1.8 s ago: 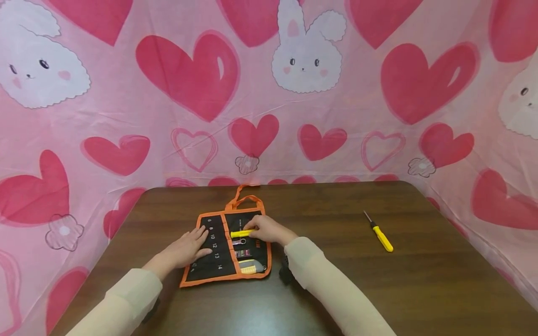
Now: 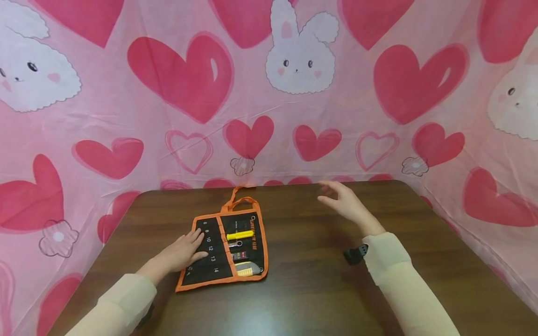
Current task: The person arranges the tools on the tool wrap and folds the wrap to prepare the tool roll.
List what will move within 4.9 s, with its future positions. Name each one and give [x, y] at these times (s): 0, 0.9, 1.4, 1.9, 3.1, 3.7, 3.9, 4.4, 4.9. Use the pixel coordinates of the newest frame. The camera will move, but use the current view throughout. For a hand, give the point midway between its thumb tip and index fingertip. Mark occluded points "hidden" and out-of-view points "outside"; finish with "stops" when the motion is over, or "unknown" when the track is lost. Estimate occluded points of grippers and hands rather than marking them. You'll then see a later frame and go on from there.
yellow-handled screwdriver: [375, 232] [375, 232] [375, 232] [375, 232] [374, 232] [373, 224] [371, 219] [366, 207] [359, 192]
right hand: [319, 191] [362, 198] [370, 212] [375, 224] [379, 235] [377, 228] [375, 222] [371, 209] [364, 195]

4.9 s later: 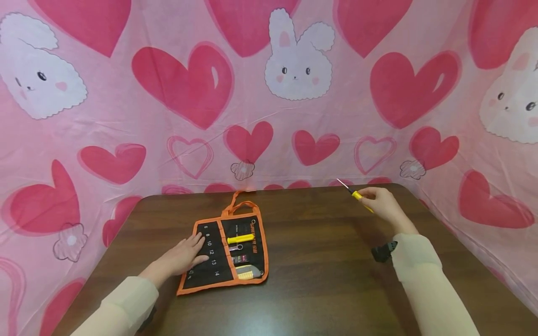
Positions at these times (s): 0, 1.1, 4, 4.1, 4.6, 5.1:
yellow-handled screwdriver: [356, 195] [319, 178] [244, 227] [242, 228] [237, 227] [235, 229]
right hand: [361, 198] [323, 181] [244, 228] [244, 228] [243, 227] [240, 230]

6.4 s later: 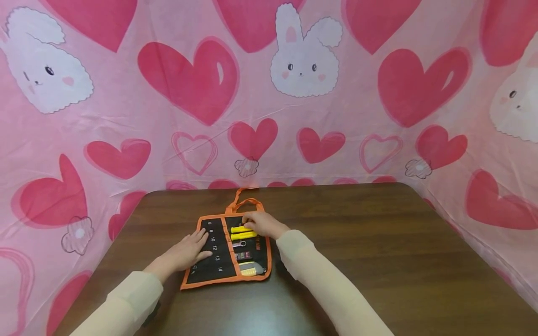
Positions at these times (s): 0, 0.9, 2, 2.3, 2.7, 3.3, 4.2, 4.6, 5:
black tool wrap with orange trim: [228, 249] [228, 249] [228, 249] [228, 249] [228, 249] [228, 248] [230, 242] stops
right hand: [242, 228] [249, 228] [255, 222] [259, 235] [259, 260] [260, 272] [263, 263] [266, 253] [268, 241]

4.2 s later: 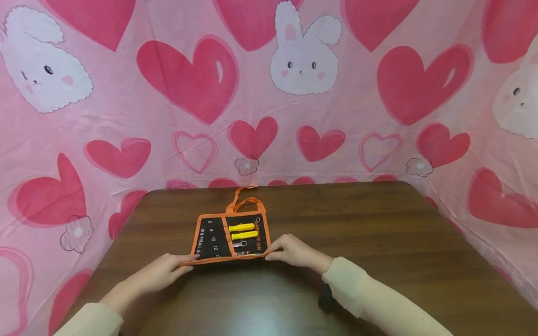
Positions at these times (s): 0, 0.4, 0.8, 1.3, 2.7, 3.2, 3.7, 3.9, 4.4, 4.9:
black tool wrap with orange trim: [230, 241] [231, 238] [231, 237] [231, 237] [232, 236] [235, 232] [235, 229] [235, 230] [235, 231] hidden
left hand: [195, 267] [190, 260] [194, 243] [191, 236] [193, 246] [198, 228] stops
right hand: [263, 262] [266, 252] [268, 240] [265, 236] [265, 237] [267, 224] [267, 217] stops

